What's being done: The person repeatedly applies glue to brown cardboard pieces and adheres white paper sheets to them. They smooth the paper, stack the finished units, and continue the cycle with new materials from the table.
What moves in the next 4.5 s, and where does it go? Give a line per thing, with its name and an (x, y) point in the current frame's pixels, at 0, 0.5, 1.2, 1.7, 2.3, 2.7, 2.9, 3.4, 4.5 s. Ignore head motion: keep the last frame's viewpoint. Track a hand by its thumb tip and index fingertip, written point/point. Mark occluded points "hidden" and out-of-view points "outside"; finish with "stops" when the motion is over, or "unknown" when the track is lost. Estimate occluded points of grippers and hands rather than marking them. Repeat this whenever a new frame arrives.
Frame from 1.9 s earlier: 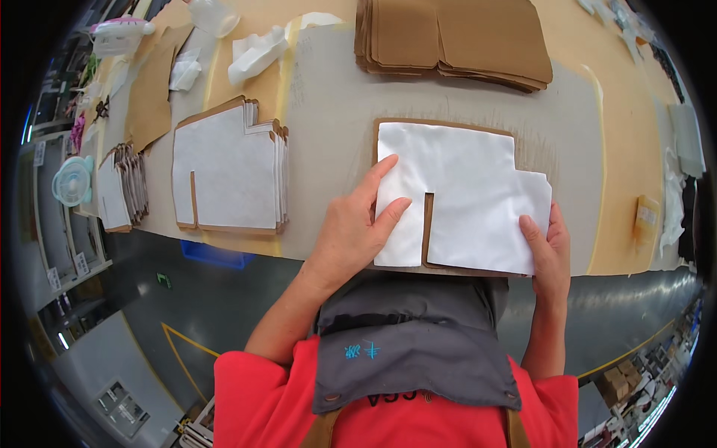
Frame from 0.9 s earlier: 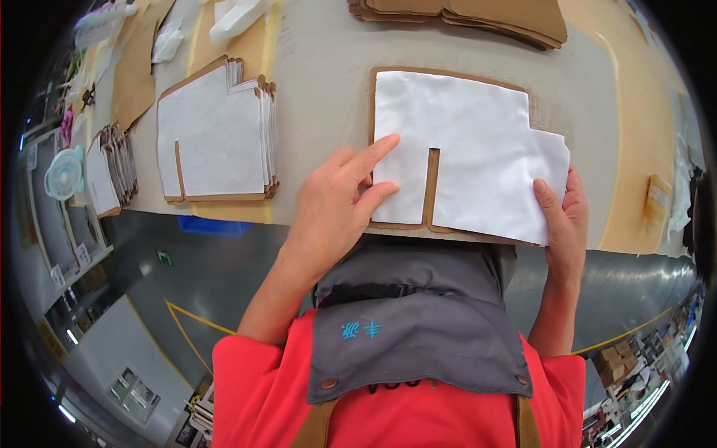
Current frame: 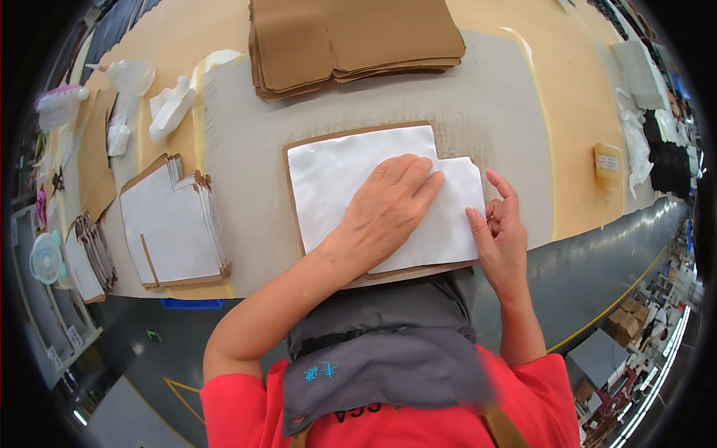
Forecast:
white notched paper sheet: (364, 190) (374, 192) (364, 192) (382, 199) (388, 200) (385, 199) (384, 202) (371, 202) (374, 204)
left hand: (413, 200)/(438, 174) (437, 213)/(459, 192) (419, 201)/(460, 190) (308, 273)/(338, 262) (350, 181)/(341, 136) (309, 180)/(273, 138) (336, 201)/(292, 150) (294, 202)/(256, 162) (293, 179)/(312, 155)
right hand: (470, 210)/(489, 175) (485, 216)/(503, 182) (470, 267)/(475, 237) (415, 297)/(408, 250) (344, 220)/(356, 142) (440, 177)/(478, 127) (440, 204)/(488, 136) (349, 157)/(352, 136) (353, 158)/(340, 149)

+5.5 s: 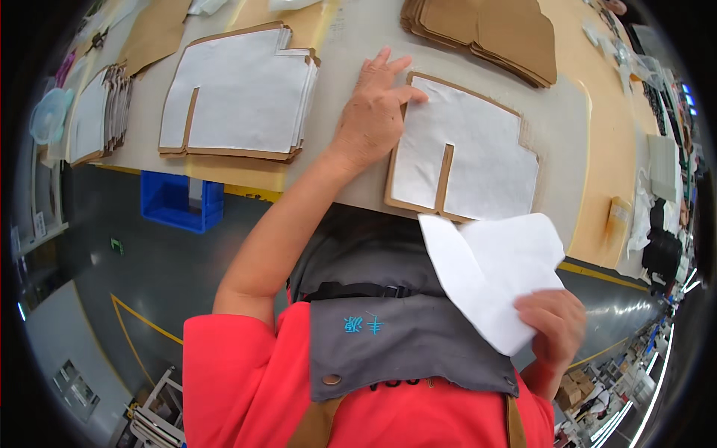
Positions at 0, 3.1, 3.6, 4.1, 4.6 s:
white notched paper sheet: (495, 272) (579, 175) stops
white notched paper sheet: (464, 151) (490, 134) (239, 93) (226, 90) (226, 90)
brown cardboard piece: (462, 153) (488, 136) (237, 101) (224, 91) (224, 91)
brown cardboard piece: (488, 27) (488, 27) (488, 27) (488, 27) (477, 0)
left hand: (385, 98)/(420, 98) (413, 160)/(414, 126) (159, 111)/(164, 93) (407, 323)/(481, 243) (634, 423)/(625, 419)
right hand: (524, 317)/(526, 314) (551, 148)/(544, 121) (281, 40)/(295, 39) (408, 42)/(415, 31) (438, 37)/(442, 32)

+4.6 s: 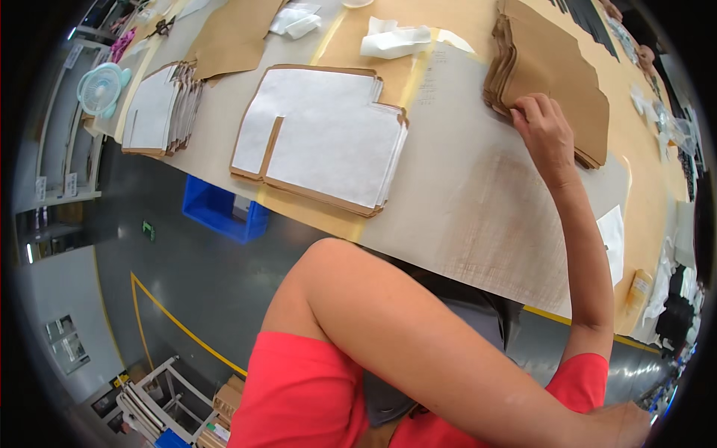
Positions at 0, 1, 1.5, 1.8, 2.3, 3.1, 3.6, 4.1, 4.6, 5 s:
white notched paper sheet: (612, 241) (612, 241) (612, 241) (612, 241) (612, 241) (621, 261) (634, 280) stops
brown cardboard piece: (555, 78) (561, 73) (593, 97) (577, 120) (518, 230) (512, 226) stops
amber glue squeeze bottle: (639, 292) (639, 292) (639, 292) (639, 292) (639, 292) (639, 292) (639, 292) (640, 282) (647, 304) (638, 247)
right hand: (516, 111)/(521, 107) (563, 99)/(556, 98) (602, 140)/(625, 131) (616, 157)/(609, 144) (567, 220)/(569, 214) (614, 245)/(626, 239) (632, 289)/(637, 287) (632, 280)/(637, 280) (636, 317)/(642, 290) (607, 262)/(616, 224)

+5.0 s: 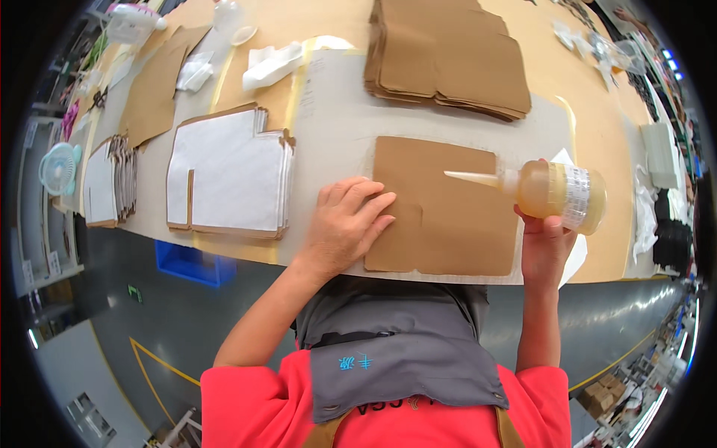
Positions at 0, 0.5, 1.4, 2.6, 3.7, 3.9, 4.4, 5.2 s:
amber glue squeeze bottle: (555, 194) (412, 143) (423, 156) (552, 173) (584, 231) (585, 250) (577, 299) (567, 318)
left hand: (386, 219)/(389, 198) (391, 222)/(391, 199) (390, 223)/(391, 199) (378, 221)/(382, 196) (373, 216)/(379, 193) (373, 215)/(379, 191) stops
right hand: (551, 218)/(559, 171) (446, 205)/(487, 141) (452, 232)/(504, 172) (543, 224)/(574, 194) (561, 257)/(587, 233) (561, 269)/(588, 245) (557, 302)/(584, 274) (562, 325)/(564, 300)

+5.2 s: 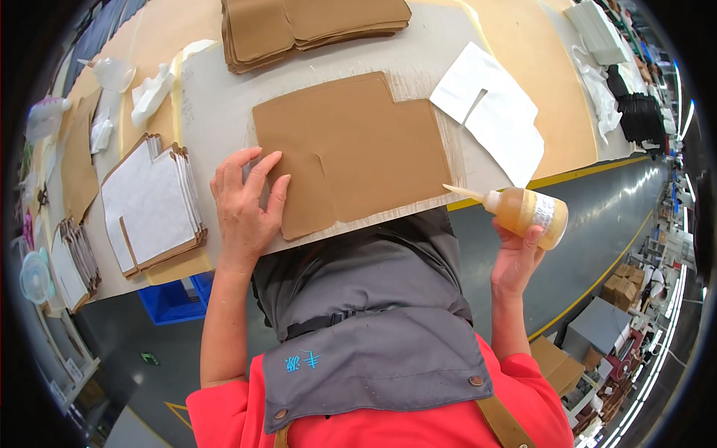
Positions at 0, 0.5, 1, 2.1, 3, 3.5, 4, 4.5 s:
amber glue squeeze bottle: (528, 214) (492, 213) (456, 207) (426, 165) (452, 190) (505, 189) (422, 128) (434, 164)
left hand: (281, 180)/(276, 156) (278, 175)/(277, 156) (275, 172)/(280, 152) (269, 187)/(281, 159) (267, 183)/(280, 156) (253, 201)/(269, 173) (254, 205)/(272, 180) (256, 204)/(274, 179)
right hand: (541, 228)/(536, 201) (506, 227)/(498, 198) (479, 219)/(463, 184) (392, 207)/(441, 119) (443, 223)/(467, 147) (519, 215)/(510, 154) (429, 148)/(440, 98) (445, 185)/(450, 123)

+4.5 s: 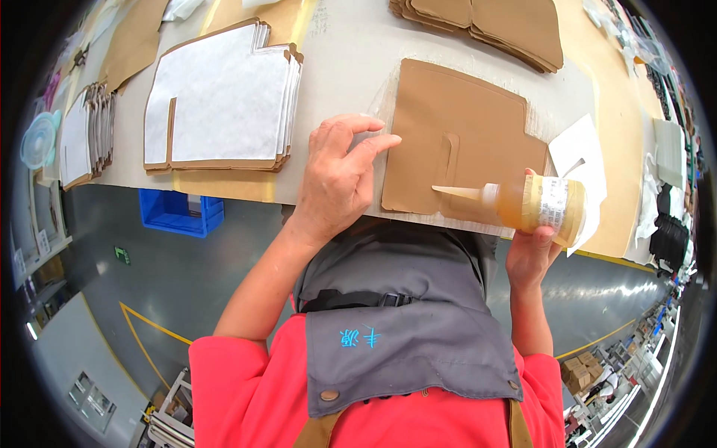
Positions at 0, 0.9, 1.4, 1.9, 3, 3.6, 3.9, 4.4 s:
white notched paper sheet: (583, 168) (583, 168) (583, 168) (583, 168) (583, 168) (570, 180) (574, 176) (590, 217)
amber glue squeeze bottle: (539, 206) (544, 163) (518, 78) (515, 124) (635, 198) stops
left hand: (356, 155)/(392, 140) (353, 150)/(385, 130) (350, 153)/(387, 136) (349, 150)/(385, 132) (338, 152)/(375, 132) (330, 152)/(363, 132) (375, 128)/(417, 115) (594, 200)/(598, 188)
right hand: (547, 231)/(559, 177) (568, 183)/(538, 139) (533, 86)/(518, 67) (535, 137)/(517, 107) (651, 209)/(636, 178) (589, 141)/(594, 141) (595, 144)/(597, 147) (623, 207)/(629, 211)

